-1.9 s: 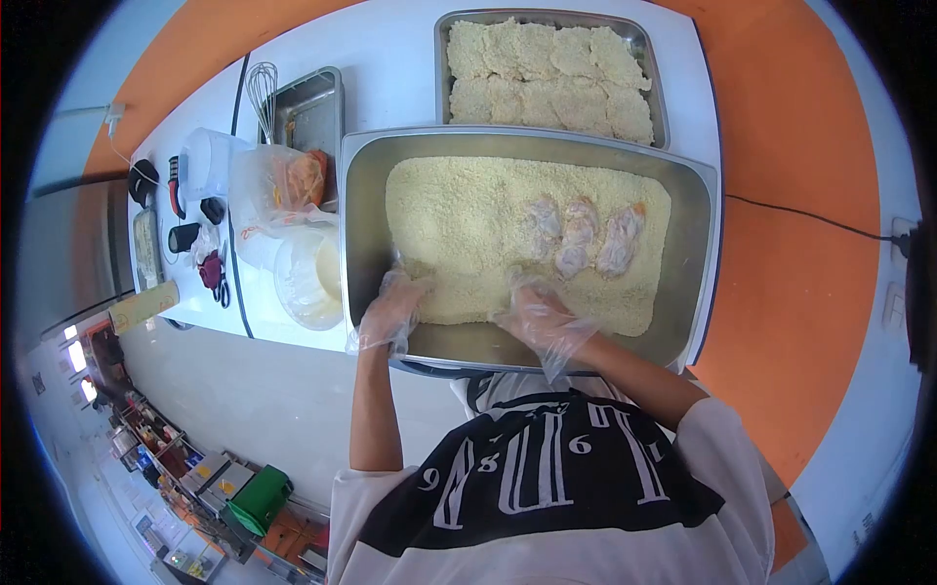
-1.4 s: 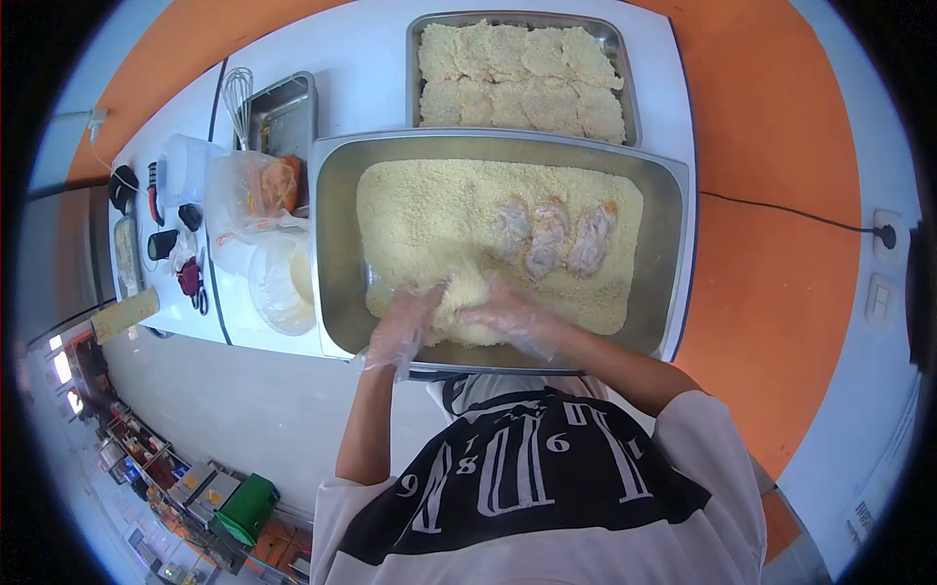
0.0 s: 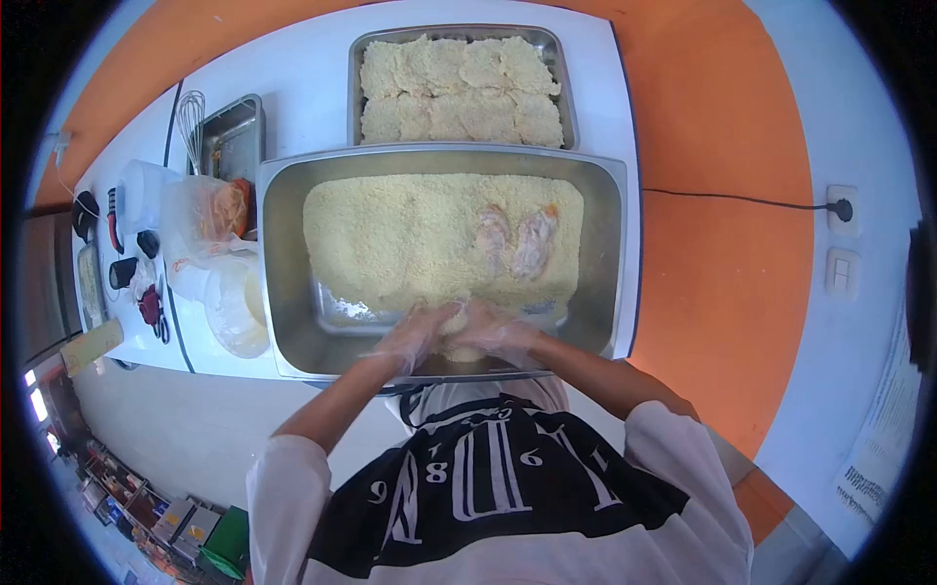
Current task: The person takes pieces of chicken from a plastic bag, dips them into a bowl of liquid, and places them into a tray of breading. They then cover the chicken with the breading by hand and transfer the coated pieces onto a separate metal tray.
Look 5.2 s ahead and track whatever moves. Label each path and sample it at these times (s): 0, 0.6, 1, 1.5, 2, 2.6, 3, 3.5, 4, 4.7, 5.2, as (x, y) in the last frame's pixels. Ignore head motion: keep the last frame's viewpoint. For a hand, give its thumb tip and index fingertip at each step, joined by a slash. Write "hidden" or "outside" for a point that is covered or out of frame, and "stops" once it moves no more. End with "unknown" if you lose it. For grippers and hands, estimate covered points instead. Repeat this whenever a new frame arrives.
left hand: (454, 305)/(451, 311) (461, 289)/(452, 276) (470, 340)/(479, 314) (458, 318)/(457, 302) (388, 258)/(382, 236) (330, 228)/(328, 206) (373, 334)/(370, 322) (478, 296)/(469, 297) (520, 283)/(519, 276) (524, 297)/(534, 303) (489, 291)/(497, 287)
right hand: (444, 338)/(457, 310) (506, 255)/(511, 230) (528, 312)/(541, 299) (459, 331)/(464, 316) (443, 225)/(445, 197) (565, 254)/(581, 234) (486, 331)/(510, 319) (480, 338)/(489, 326) (568, 225)/(572, 196) (526, 323)/(529, 312) (540, 242)/(556, 209)

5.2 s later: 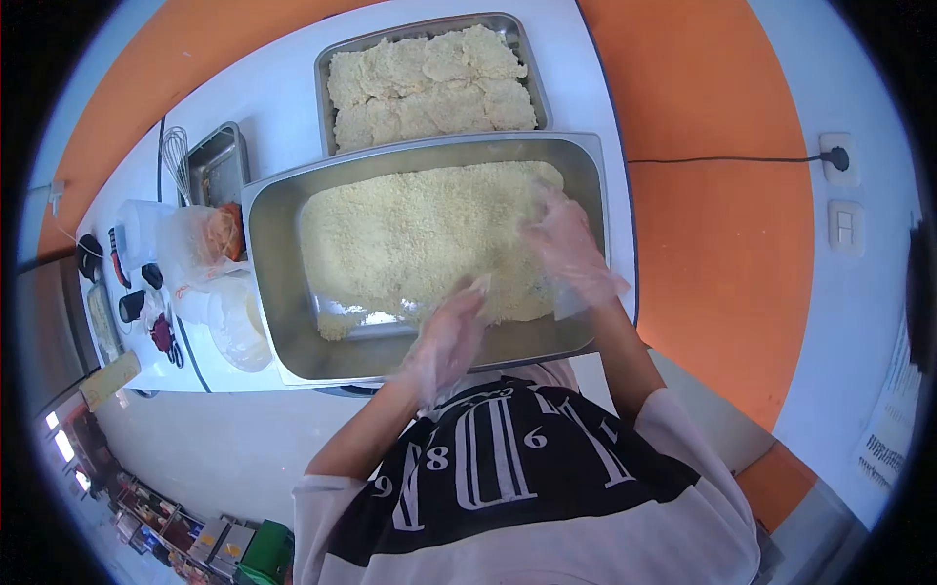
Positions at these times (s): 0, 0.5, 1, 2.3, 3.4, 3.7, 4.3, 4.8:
pale yellow breadcrumbs: (433, 241) (435, 233) (436, 230) (418, 248) (423, 242) (427, 243) (411, 253) (415, 252)
left hand: (472, 282)/(483, 277) (493, 304)/(500, 302) (512, 284)/(526, 279) (315, 258)/(296, 233) (378, 276)/(352, 221) (372, 265)/(348, 211) (324, 207)/(313, 190) (335, 187)/(334, 175)
right hand: (518, 227)/(533, 192) (517, 312)/(528, 306) (540, 267)/(563, 231) (416, 328)/(420, 318) (461, 298)/(463, 283) (467, 294)/(468, 275) (402, 188)/(411, 168) (340, 184)/(360, 188)

